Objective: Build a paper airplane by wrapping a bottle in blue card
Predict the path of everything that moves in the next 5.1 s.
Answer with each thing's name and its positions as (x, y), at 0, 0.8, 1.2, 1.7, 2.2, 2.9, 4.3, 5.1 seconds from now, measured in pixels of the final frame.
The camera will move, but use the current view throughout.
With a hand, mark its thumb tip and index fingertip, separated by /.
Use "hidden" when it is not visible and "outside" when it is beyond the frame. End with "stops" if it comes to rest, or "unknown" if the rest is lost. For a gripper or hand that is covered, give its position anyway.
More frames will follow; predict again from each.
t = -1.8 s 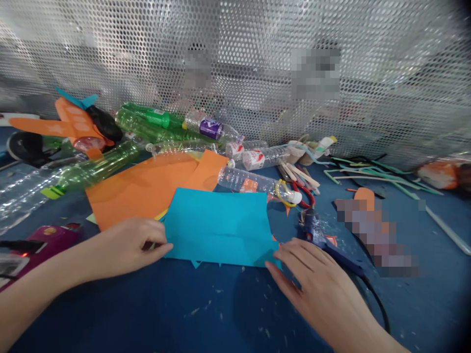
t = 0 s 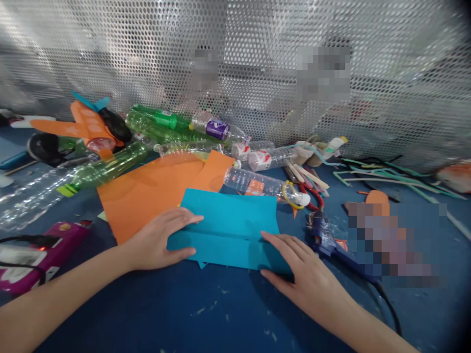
blue card sheet: (229, 229) (259, 189) (255, 206) (227, 185) (235, 197) (237, 201) (203, 146) (210, 153)
scissors with yellow and red handles: (301, 190) (301, 190) (301, 190) (301, 190) (295, 186) (311, 167) (286, 249) (293, 251)
left hand: (192, 247)/(202, 217) (162, 201)/(201, 193) (245, 197)/(242, 191) (216, 187)/(213, 182) (219, 190)/(218, 186) (222, 195)/(224, 192) (192, 160)/(193, 153) (196, 164)/(197, 156)
right hand: (267, 265)/(261, 235) (311, 225)/(308, 228) (299, 231)/(304, 233) (305, 211)/(293, 214) (291, 182)/(292, 176) (309, 168)/(315, 171) (317, 273)/(262, 265) (321, 277)/(267, 267)

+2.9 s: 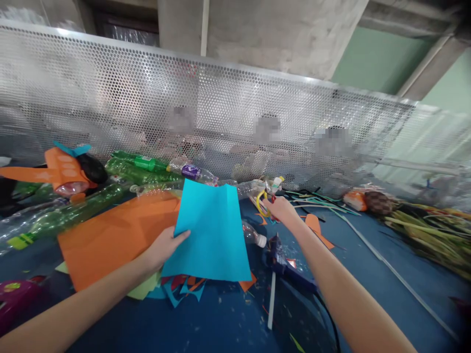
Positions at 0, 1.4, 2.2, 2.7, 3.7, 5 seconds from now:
blue card sheet: (208, 232) (180, 188) (186, 193) (187, 194) (188, 195) (192, 198)
scissors with yellow and red handles: (263, 200) (243, 266) (245, 264) (245, 264) (246, 260) (245, 259)
left hand: (196, 228)/(198, 226) (170, 200)/(171, 193) (174, 203)/(175, 195) (175, 204)/(176, 197) stops
right hand: (262, 201)/(267, 203) (256, 275)/(227, 285) (252, 271)/(230, 284) (253, 272)/(239, 287) (250, 268)/(245, 287) (243, 264)/(242, 281)

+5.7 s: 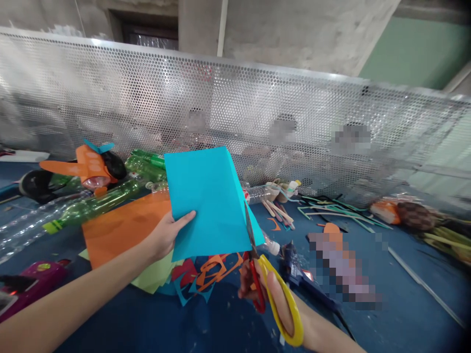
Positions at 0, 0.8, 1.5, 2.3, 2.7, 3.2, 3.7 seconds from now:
blue card sheet: (208, 203) (211, 207) (210, 207) (210, 205) (208, 206) (215, 214) (215, 215)
left hand: (195, 209)/(197, 203) (196, 212)/(198, 204) (197, 211)/(199, 205) (195, 211)/(196, 204) (196, 211)/(197, 205) (203, 218)/(205, 213) (202, 220)/(205, 213)
right hand: (264, 267)/(242, 278) (264, 273)/(253, 288) (262, 271)/(253, 286) (259, 267)/(254, 284) (256, 265)/(253, 285) (262, 264)/(247, 286) (264, 264)/(258, 292)

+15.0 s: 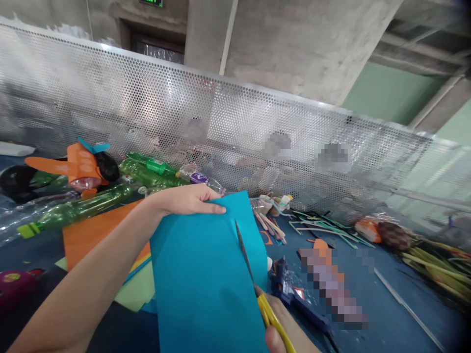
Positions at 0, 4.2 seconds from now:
blue card sheet: (208, 277) (208, 288)
left hand: (228, 212)/(219, 222) (234, 223)/(209, 228)
right hand: (256, 331)/(237, 287) (266, 322)/(236, 286)

